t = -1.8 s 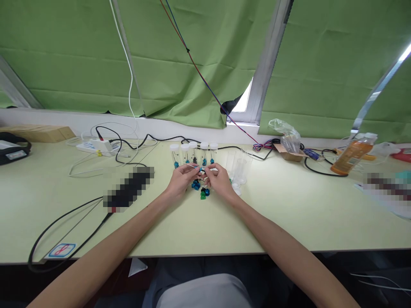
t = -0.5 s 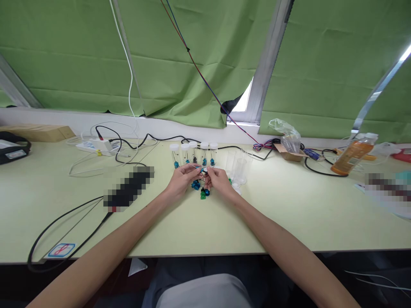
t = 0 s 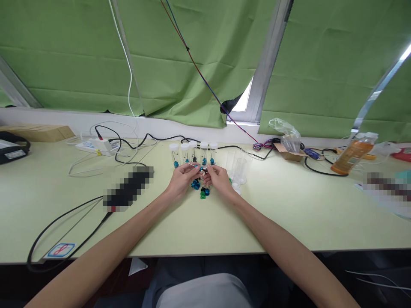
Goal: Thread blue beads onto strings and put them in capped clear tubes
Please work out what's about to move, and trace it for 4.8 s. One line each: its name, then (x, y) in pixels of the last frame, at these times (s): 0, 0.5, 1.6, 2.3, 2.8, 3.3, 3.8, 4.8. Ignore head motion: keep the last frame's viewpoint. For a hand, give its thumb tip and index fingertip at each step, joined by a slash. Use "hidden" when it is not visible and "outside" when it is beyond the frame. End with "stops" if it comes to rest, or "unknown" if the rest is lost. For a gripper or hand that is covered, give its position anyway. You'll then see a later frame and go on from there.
left hand: (202, 167)/(200, 166) (201, 166)/(198, 165) (200, 165)/(198, 166) (192, 158)/(195, 169) (194, 158)/(192, 174) (194, 159)/(193, 171) (200, 163)/(194, 172) (197, 163)/(193, 170)
right hand: (205, 163)/(205, 172) (202, 169)/(207, 166) (202, 169)/(206, 167) (204, 167)/(208, 166) (205, 167)/(208, 166) (206, 165)/(209, 165) (206, 165)/(209, 165) (206, 162)/(206, 169)

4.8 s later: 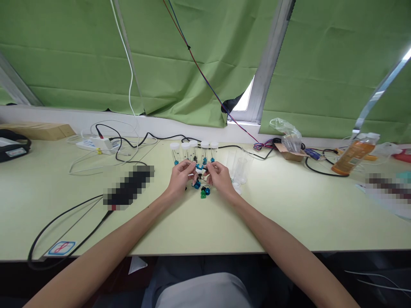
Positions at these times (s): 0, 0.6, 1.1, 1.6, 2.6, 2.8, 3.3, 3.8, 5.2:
right hand: (207, 162)/(206, 169) (204, 166)/(207, 166) (206, 163)/(207, 167) (207, 163)/(207, 168) (206, 163)/(206, 168) (203, 165)/(205, 168) stops

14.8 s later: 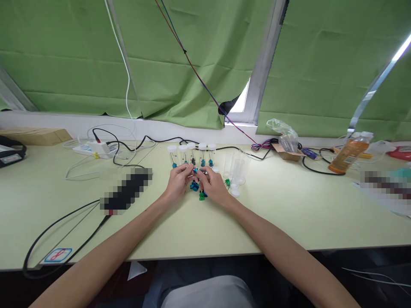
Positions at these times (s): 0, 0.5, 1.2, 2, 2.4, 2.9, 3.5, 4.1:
right hand: (198, 172)/(196, 175) (201, 169)/(201, 184) (197, 171)/(198, 175) (202, 168)/(202, 186) (203, 167)/(202, 187) (198, 172)/(198, 179) (202, 168)/(201, 188) (196, 173)/(206, 184)

